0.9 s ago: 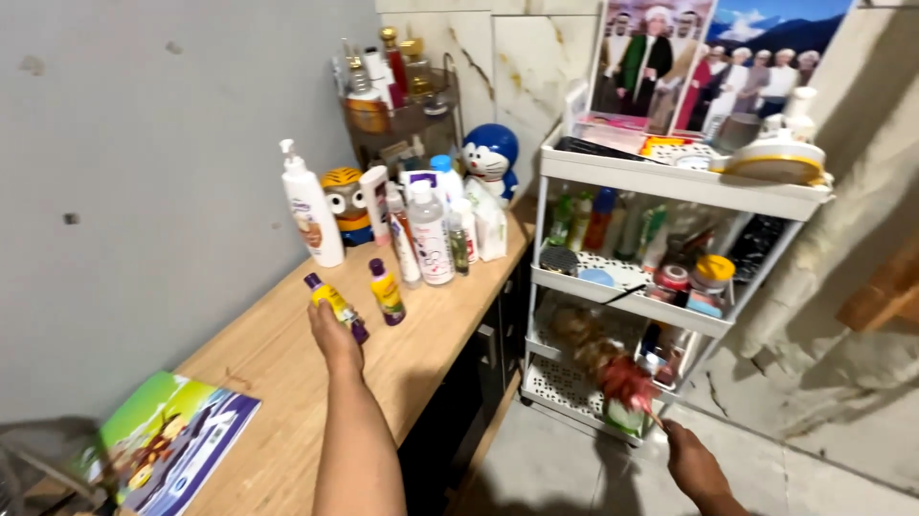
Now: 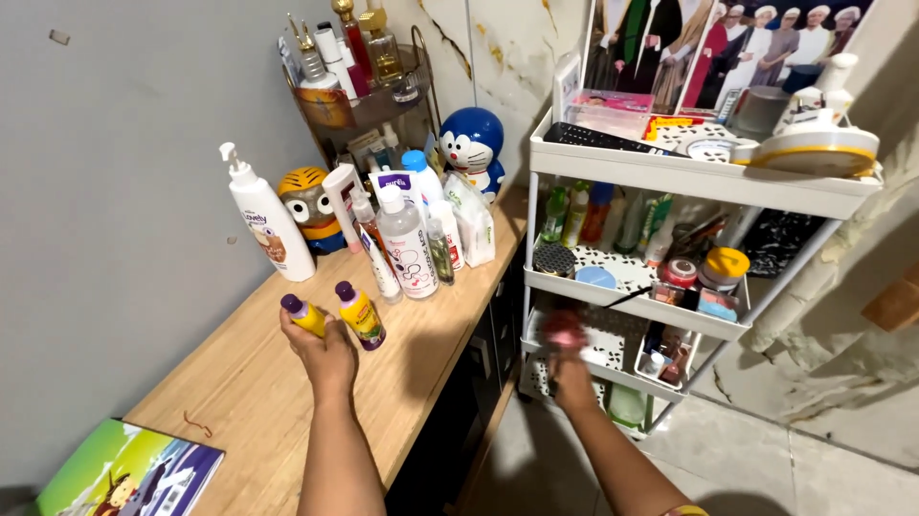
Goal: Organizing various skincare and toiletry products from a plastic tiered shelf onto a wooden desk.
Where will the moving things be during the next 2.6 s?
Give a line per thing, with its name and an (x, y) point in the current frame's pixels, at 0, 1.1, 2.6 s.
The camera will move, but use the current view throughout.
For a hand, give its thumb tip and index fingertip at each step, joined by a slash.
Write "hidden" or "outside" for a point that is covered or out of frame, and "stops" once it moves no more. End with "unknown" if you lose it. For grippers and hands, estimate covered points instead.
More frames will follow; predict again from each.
brown and red feather duster: (563, 338) (540, 341) hidden
left hand: (330, 319)/(283, 306) (332, 317)/(292, 298) (334, 308)/(298, 291)
right hand: (561, 372)/(557, 369) (538, 382)/(527, 362) (514, 327)/(517, 313)

